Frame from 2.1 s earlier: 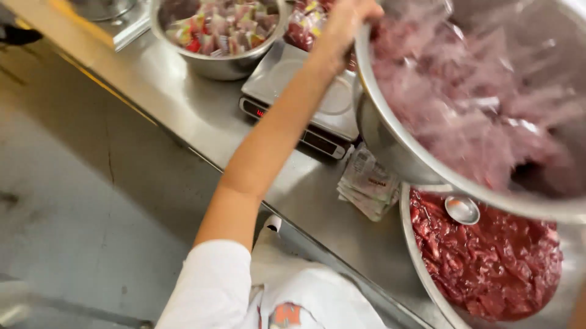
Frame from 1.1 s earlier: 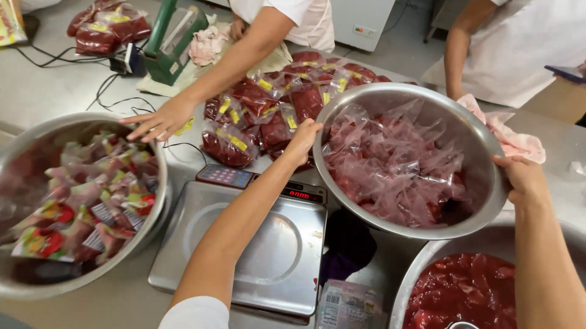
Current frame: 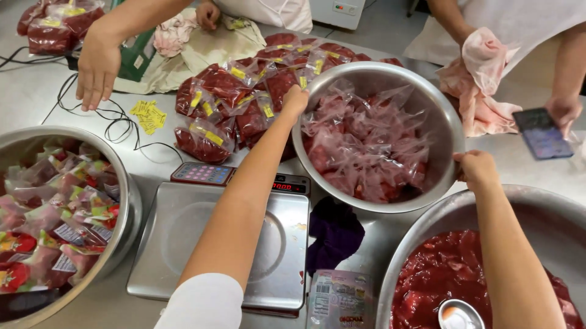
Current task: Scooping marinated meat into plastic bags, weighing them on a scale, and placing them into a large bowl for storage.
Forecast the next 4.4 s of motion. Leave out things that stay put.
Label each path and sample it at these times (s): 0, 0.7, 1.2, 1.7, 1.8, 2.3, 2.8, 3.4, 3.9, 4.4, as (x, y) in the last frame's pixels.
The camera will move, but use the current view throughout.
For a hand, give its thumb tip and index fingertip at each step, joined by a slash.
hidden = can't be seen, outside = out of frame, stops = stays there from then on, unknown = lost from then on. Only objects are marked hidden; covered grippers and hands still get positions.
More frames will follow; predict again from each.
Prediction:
steel bowl of clear meat bags: (378, 136) (370, 148) stops
steel bowl of printed pouches: (46, 224) (46, 224) (42, 225) (55, 249) (55, 250) (63, 239) (62, 232) stops
stack of empty printed pouches: (340, 300) (340, 300) (340, 300) (340, 300) (340, 300) (340, 300) (340, 300) (340, 300) (335, 319) outside
left hand: (304, 91)/(301, 94) (8, 258)/(10, 269) (73, 304)/(63, 298) (117, 323)/(101, 324) (122, 323)/(105, 325) outside outside (339, 314)/(344, 308) outside (303, 323)/(303, 317)
right hand: (455, 155)/(457, 160) (442, 146)/(441, 140) (333, 253)/(334, 243) (331, 257)/(330, 245) (330, 257)/(329, 245) (336, 286)/(333, 269) outside outside outside outside

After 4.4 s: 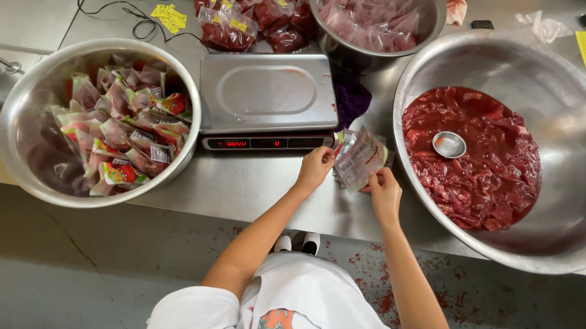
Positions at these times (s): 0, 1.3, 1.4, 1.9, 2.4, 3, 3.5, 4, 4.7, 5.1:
printed plastic pouch: (360, 159) (345, 152) (348, 145) (412, 116) (472, 114) (449, 115) (447, 120) (450, 123) (444, 122) (438, 131)
handful of marinated meat: hidden hidden hidden hidden hidden hidden (451, 169) (480, 162) (568, 93) (485, 101)
left hand: (334, 160)/(333, 156) (316, 141)/(321, 132) (333, 138)/(341, 126) (444, 133)/(453, 126) (491, 107)/(497, 98) (460, 106)/(466, 100) (457, 112)/(459, 108) (458, 113)/(457, 110) (455, 108)/(450, 111) (439, 110)/(438, 108)
right hand: (372, 176)/(369, 176) (353, 163)/(357, 166) (358, 167)/(360, 171) (414, 154)/(416, 140) (475, 171)/(490, 158) (463, 176)/(456, 171) (451, 181)/(446, 172) (486, 165)/(475, 156) (576, 106)/(566, 98) (487, 116)/(483, 106)

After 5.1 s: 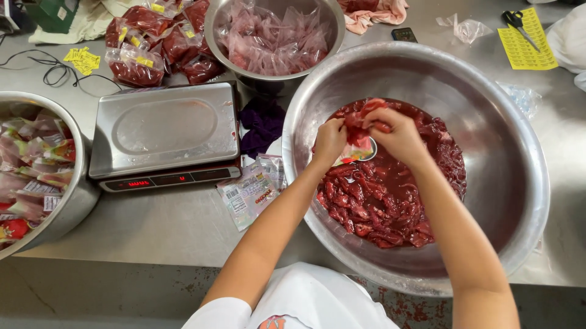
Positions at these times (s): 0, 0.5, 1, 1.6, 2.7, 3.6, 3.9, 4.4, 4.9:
printed plastic pouch: (355, 146) (352, 151) (221, 88) (167, 130) (177, 128) (176, 127) (176, 127) (176, 127) (173, 131)
left hand: (346, 126)/(348, 124) (358, 133)/(361, 134) (199, 69)/(204, 78) (203, 103)/(187, 89) (185, 114)/(177, 108) (88, 175)/(77, 174) (86, 171)/(73, 168) (74, 161)/(50, 153) (185, 105)/(186, 109)
right hand: (371, 133)/(362, 124) (356, 157)/(356, 159) (387, 131)/(380, 127) (387, 183)/(386, 170) (391, 179)/(390, 174) (379, 179)/(388, 182) (395, 173)/(401, 171) (399, 171)/(401, 169) (380, 147)/(390, 146)

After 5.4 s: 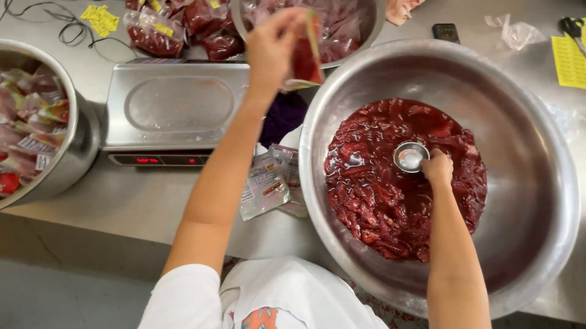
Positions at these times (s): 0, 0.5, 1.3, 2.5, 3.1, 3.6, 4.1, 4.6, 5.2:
printed plastic pouch: (304, 50) (387, 129) (379, 128) (387, 137) (382, 139) (381, 137) (381, 136) (382, 137) (400, 137)
small steel scoop cup: (411, 157) (415, 160) (428, 141) (418, 156) (432, 136) (415, 121) (425, 152) (425, 154) (407, 170)
left hand: (303, 17)/(305, 11) (400, 104)/(400, 104) (383, 107)/(384, 107) (393, 118)/(397, 117) (387, 122)/(390, 122) (383, 124)/(385, 127) (387, 119)/(388, 120) (385, 122)/(386, 126) (392, 116)/(390, 131)
right hand: (427, 163)/(428, 159) (428, 168)/(428, 164) (439, 149)/(439, 150) (430, 159)/(433, 159) (448, 143)/(449, 143) (431, 129)/(431, 134) (439, 156)/(441, 155) (436, 153)/(445, 152) (425, 149)/(425, 146)

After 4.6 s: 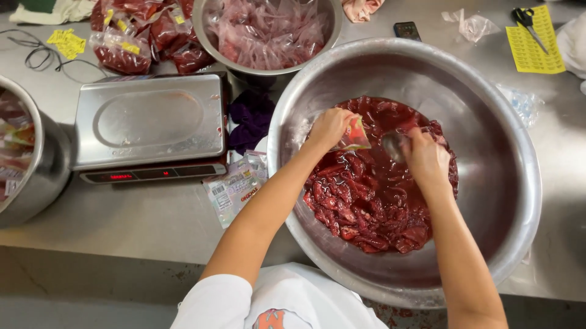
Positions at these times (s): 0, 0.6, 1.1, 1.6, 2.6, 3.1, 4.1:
printed plastic pouch: (353, 133) (365, 132) (303, 108) (144, 89) (149, 109) (143, 113) (257, 101)
small steel scoop cup: (395, 146) (381, 163) stops
left hand: (354, 118)/(356, 122) (356, 111)/(355, 126) (284, 106)/(296, 98) (121, 73)/(132, 83) (130, 99)/(137, 98) (120, 97)/(128, 84) (252, 77)/(260, 76)
right hand: (403, 144)/(411, 141) (389, 140)/(390, 137) (328, 111)/(320, 98) (164, 90)/(154, 80) (160, 110)/(157, 73) (150, 116)/(142, 80) (397, 168)/(405, 167)

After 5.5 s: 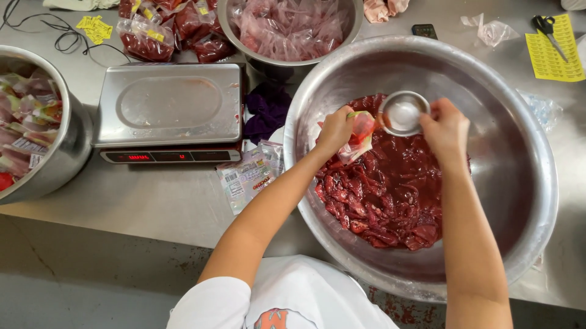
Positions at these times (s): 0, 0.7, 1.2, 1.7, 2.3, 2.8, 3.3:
printed plastic pouch: (357, 135) (322, 95) (180, 100) (174, 99) (168, 96) (181, 100) outside
small steel scoop cup: (404, 113) (394, 181) (394, 181) (394, 181) hidden hidden hidden
left hand: (355, 116)/(356, 119) (317, 72)/(321, 56) (172, 79)/(171, 77) (161, 84)/(155, 83) (160, 85)/(156, 91) (4, 84)/(20, 88) outside/(1, 183)
right hand: (425, 117)/(428, 113) (340, 99)/(337, 96) (192, 98)/(180, 85) (181, 110)/(186, 63) (165, 109)/(170, 56) (185, 77)/(182, 73) outside

